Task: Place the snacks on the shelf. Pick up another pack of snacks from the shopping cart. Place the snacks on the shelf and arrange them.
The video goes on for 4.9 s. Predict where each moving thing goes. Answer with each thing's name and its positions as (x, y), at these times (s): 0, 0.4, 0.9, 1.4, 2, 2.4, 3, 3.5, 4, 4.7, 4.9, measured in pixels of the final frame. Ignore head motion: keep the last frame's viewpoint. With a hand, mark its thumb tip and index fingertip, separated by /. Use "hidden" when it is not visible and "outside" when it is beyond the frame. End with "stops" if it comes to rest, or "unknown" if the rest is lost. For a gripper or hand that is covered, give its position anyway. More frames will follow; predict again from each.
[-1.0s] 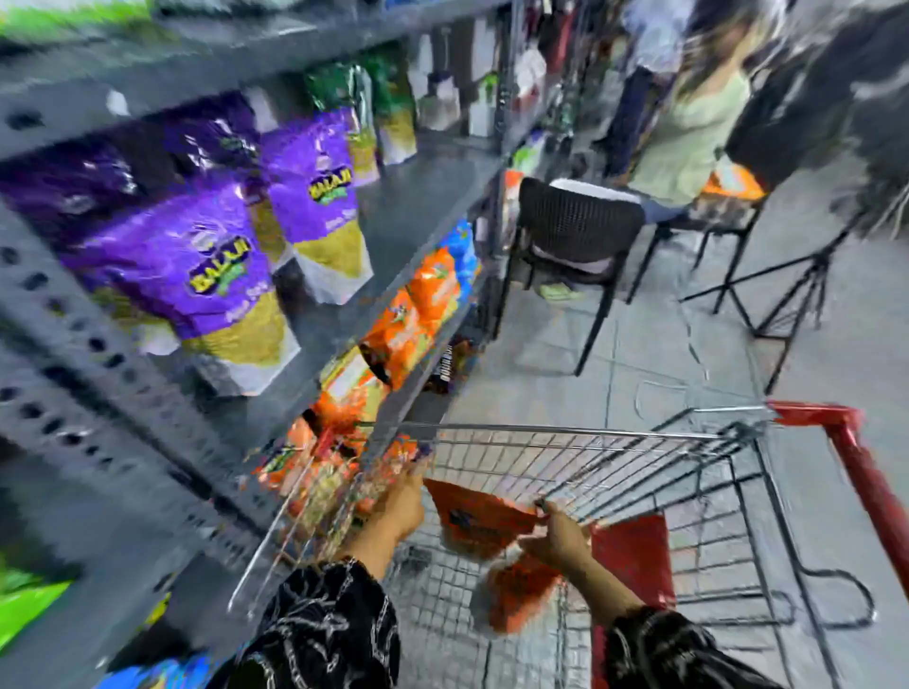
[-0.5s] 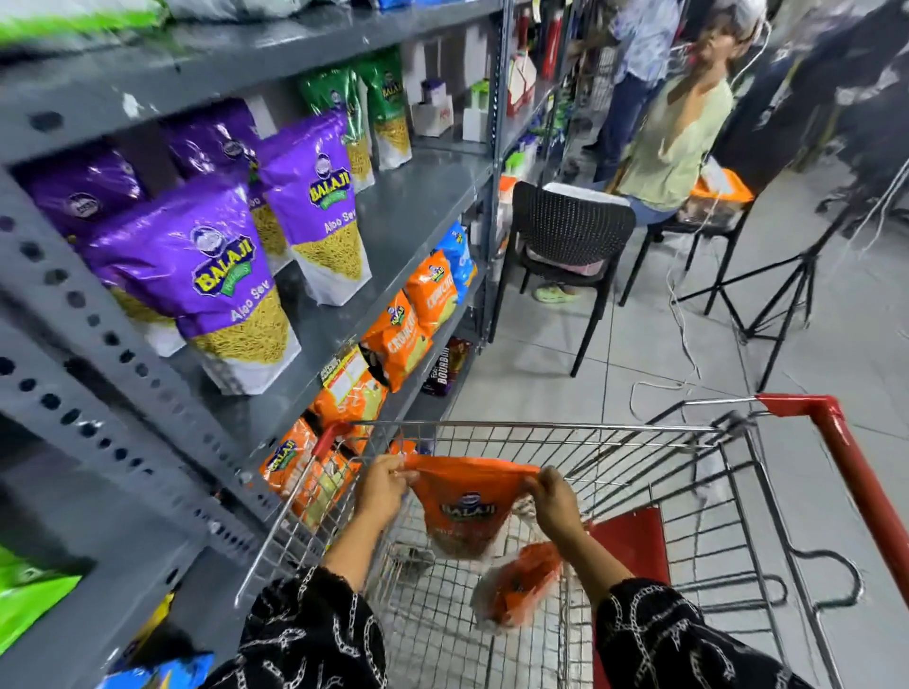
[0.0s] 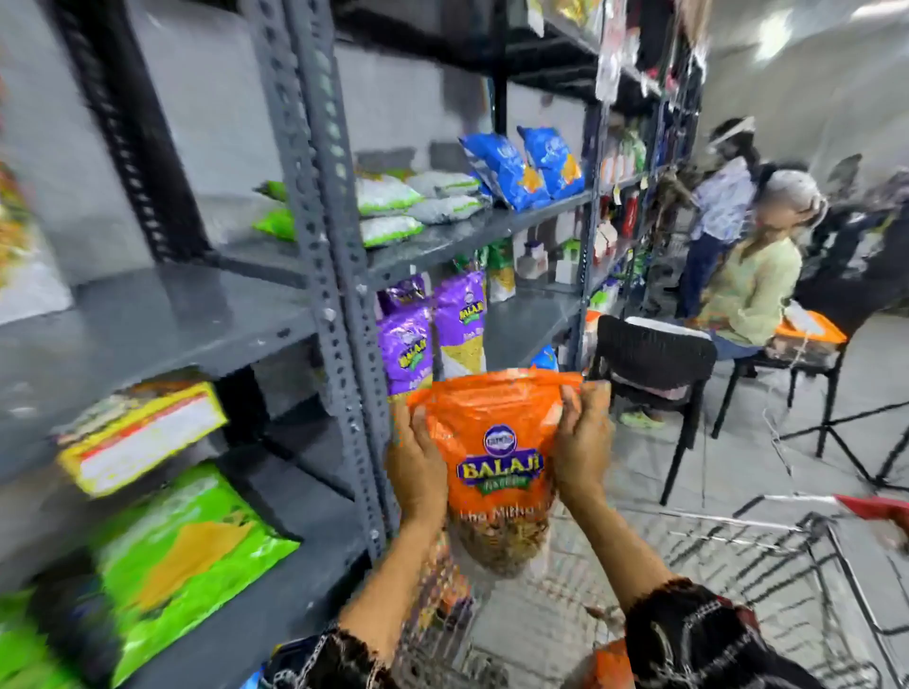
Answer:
orange Balaji snack pouch: (498, 472) (523, 386) (409, 356) (326, 356) (313, 349) stops
orange Balaji snack pouch: (608, 668) (608, 668) (608, 668) (608, 668) (608, 668) (608, 668) outside outside outside (624, 329) (582, 323)
left hand: (415, 400)/(412, 399) (413, 261)/(415, 270) (310, 235)/(308, 243) (228, 248)/(218, 255) (499, 371)/(476, 308) (836, 662)/(820, 574) outside outside outside/(873, 628) (549, 209)/(522, 207) (520, 220)/(502, 226)
right hand: (575, 386)/(571, 397) (621, 250)/(616, 266) (478, 235)/(479, 247) (390, 244)/(395, 250) (551, 348)/(571, 316) outside outside outside outside (715, 199)/(714, 211) (661, 213)/(658, 224)

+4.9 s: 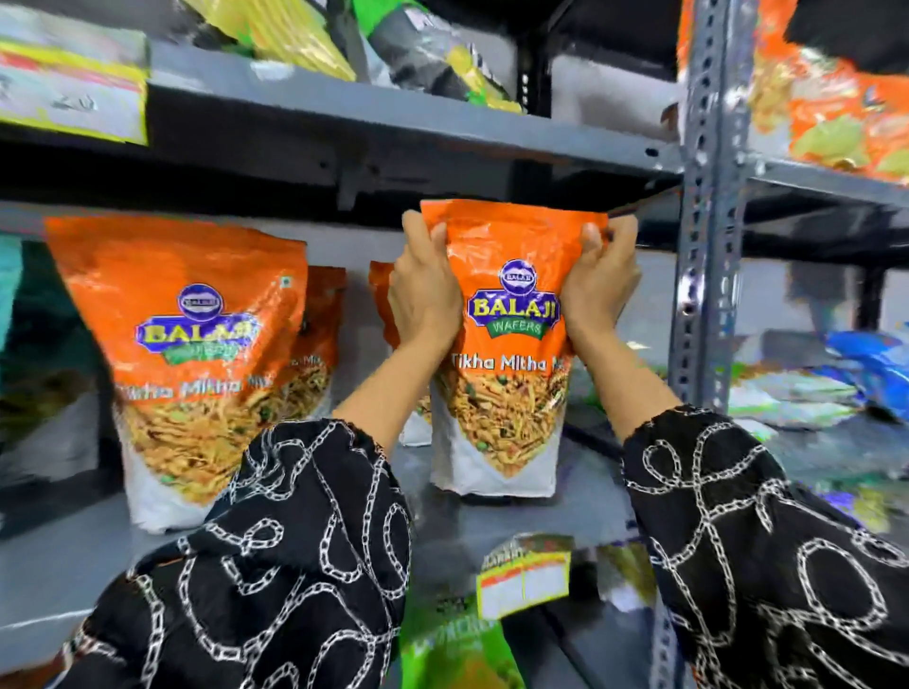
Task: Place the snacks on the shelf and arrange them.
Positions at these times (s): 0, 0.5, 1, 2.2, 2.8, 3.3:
orange Balaji snack pouch: (192, 369) (192, 369) (192, 369) (251, 368) stops
orange Balaji snack pouch: (507, 348) (495, 355) (490, 358) (490, 358) (490, 357) (463, 356)
left hand: (436, 223)/(421, 231) (435, 258)/(419, 255) (369, 264)/(327, 217) (238, 464)/(182, 435) (497, 479)/(440, 424) (469, 473)/(408, 434)
right hand: (606, 223)/(605, 236) (570, 258)/(571, 264) (486, 259)/(502, 239) (252, 514)/(325, 424) (454, 431)/(543, 406) (437, 463)/(508, 396)

